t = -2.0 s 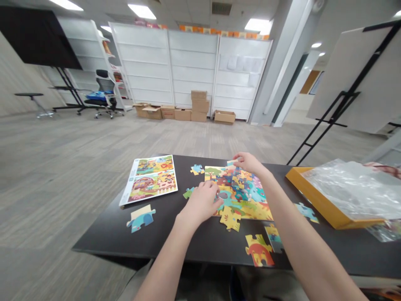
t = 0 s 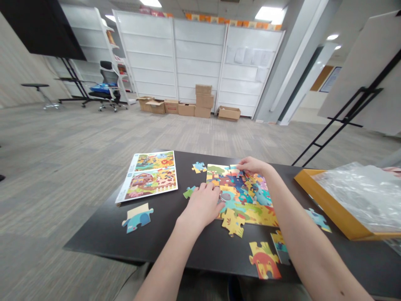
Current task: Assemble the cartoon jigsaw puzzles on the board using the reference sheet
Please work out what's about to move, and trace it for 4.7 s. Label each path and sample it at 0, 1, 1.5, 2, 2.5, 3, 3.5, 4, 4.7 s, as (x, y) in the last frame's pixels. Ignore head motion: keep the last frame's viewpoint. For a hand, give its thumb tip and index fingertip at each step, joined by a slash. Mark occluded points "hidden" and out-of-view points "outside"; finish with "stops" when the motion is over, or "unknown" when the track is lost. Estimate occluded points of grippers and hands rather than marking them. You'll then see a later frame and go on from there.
yellow, orange and dark blue puzzle piece: hidden hidden hidden (251, 184) (245, 182) (231, 182) (243, 183) (241, 191) (238, 190)
left hand: (223, 203)/(219, 196) (222, 203)/(219, 196) (222, 204)/(218, 196) (221, 200)/(217, 194) (215, 186)/(217, 185) (224, 185)/(225, 180) (231, 189)/(237, 182) (232, 203)/(235, 201) (235, 206)/(239, 201)
right hand: (232, 168)/(238, 171) (229, 174)/(232, 169) (241, 161)/(243, 159) (247, 193)/(253, 186) (246, 185)/(248, 185) (242, 182)/(241, 175) (252, 186)/(252, 183) (247, 193)/(247, 189) (245, 199)/(243, 191)

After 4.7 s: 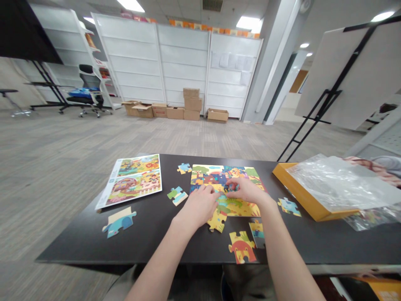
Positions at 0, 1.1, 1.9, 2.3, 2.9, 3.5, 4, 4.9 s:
yellow, orange and dark blue puzzle piece: (221, 187) (235, 175) (236, 186) (239, 189) (233, 185) (249, 190) (251, 193) (253, 190)
left hand: (217, 202)/(221, 196) (215, 199)/(218, 196) (216, 199)/(218, 197) (216, 198)/(217, 196) (228, 183)/(226, 179) (242, 202)/(242, 197) (251, 210)/(247, 195) (248, 209)/(243, 201)
right hand: (228, 195)/(226, 187) (234, 177)/(242, 173) (230, 193)/(235, 185) (239, 183)/(237, 180) (239, 185)/(241, 184) (253, 186)/(248, 183) (254, 188)/(247, 183) (255, 181)/(250, 178)

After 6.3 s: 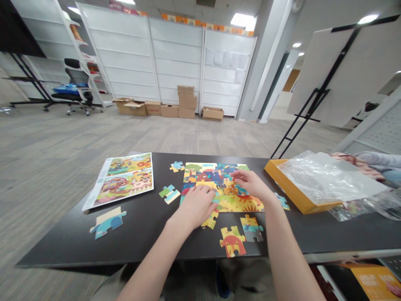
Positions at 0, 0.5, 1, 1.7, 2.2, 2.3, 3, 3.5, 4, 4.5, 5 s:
yellow, orange and dark blue puzzle piece: (233, 188) (244, 167) (207, 171) (203, 175) (203, 177) stops
left hand: (216, 203)/(214, 200) (208, 193)/(210, 192) (197, 191)/(195, 187) (200, 193)/(197, 183) (203, 194)/(200, 181) stops
right hand: (235, 180)/(231, 178) (250, 164)/(253, 163) (212, 164)/(213, 162) (209, 170)/(206, 171) (204, 174)/(204, 174) (203, 176)/(204, 174) (203, 179)/(203, 175) (206, 180)/(203, 174) stops

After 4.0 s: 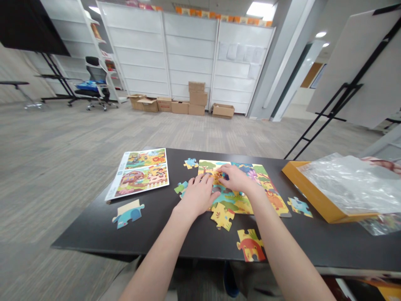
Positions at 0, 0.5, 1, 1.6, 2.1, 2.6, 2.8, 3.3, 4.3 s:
green, blue and cream puzzle piece: (181, 189) (181, 189) (181, 189) (181, 189) (181, 189) (181, 189) (181, 189) (183, 191) (251, 178)
left hand: (218, 192)/(214, 179) (218, 191)/(214, 181) (218, 191)/(214, 180) (218, 190)/(215, 179) (218, 189)/(214, 180) (193, 179)/(195, 173) (182, 189)/(179, 183) (181, 196)/(188, 175) (221, 196)/(227, 186)
right hand: (220, 179)/(216, 174) (220, 178)/(215, 173) (221, 177)/(215, 174) (223, 177)/(217, 175) (223, 178)/(219, 180) (221, 175)/(217, 176) (223, 172)/(219, 172) (239, 164)/(236, 164) (250, 180)/(253, 176)

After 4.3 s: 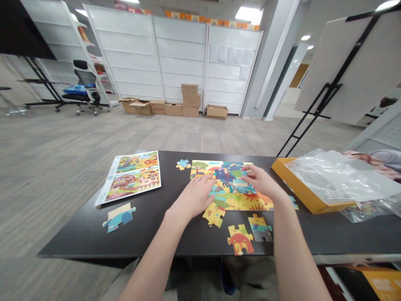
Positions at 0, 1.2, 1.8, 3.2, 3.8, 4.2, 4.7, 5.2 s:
green, blue and cream puzzle piece: (237, 175) (239, 177) (234, 179) (241, 177) (265, 158) (253, 162) (238, 171) (237, 174)
left hand: (212, 195)/(218, 185) (204, 192)/(207, 190) (205, 192)/(206, 191) (205, 193)/(206, 192) (206, 194)/(206, 191) (206, 194)/(206, 191) (191, 187)/(197, 186) (188, 187)/(194, 187)
right hand: (240, 177)/(243, 173) (242, 181)/(241, 173) (235, 181)/(235, 172) (244, 180)/(243, 172) (264, 161)/(269, 159) (255, 166)/(258, 161) (244, 172)/(243, 168) (245, 176)/(240, 171)

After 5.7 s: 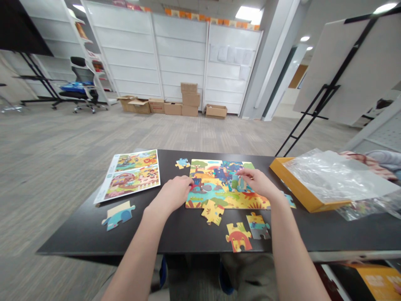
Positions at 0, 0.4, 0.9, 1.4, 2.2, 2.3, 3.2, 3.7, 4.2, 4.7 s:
green, blue and cream puzzle piece: (237, 181) (234, 180) (255, 169) (254, 176) (247, 178) (247, 178) (245, 173) (247, 173) (257, 171) (244, 164)
left hand: (189, 186)/(193, 187) (190, 186)/(193, 187) (191, 187)/(193, 187) (192, 188)/(193, 187) (193, 188)/(193, 187) (193, 188)/(194, 188) (193, 188)/(194, 187) (193, 188)/(194, 187) (193, 189)/(194, 187) (201, 191)/(200, 185)
right hand: (242, 177)/(236, 177) (239, 177)/(232, 177) (259, 171)/(256, 160) (259, 177)/(259, 171) (253, 177)/(254, 174) (252, 176)/(254, 174) (249, 176)/(250, 171) (248, 176)/(246, 168) (261, 173)/(261, 168) (246, 165)/(246, 160)

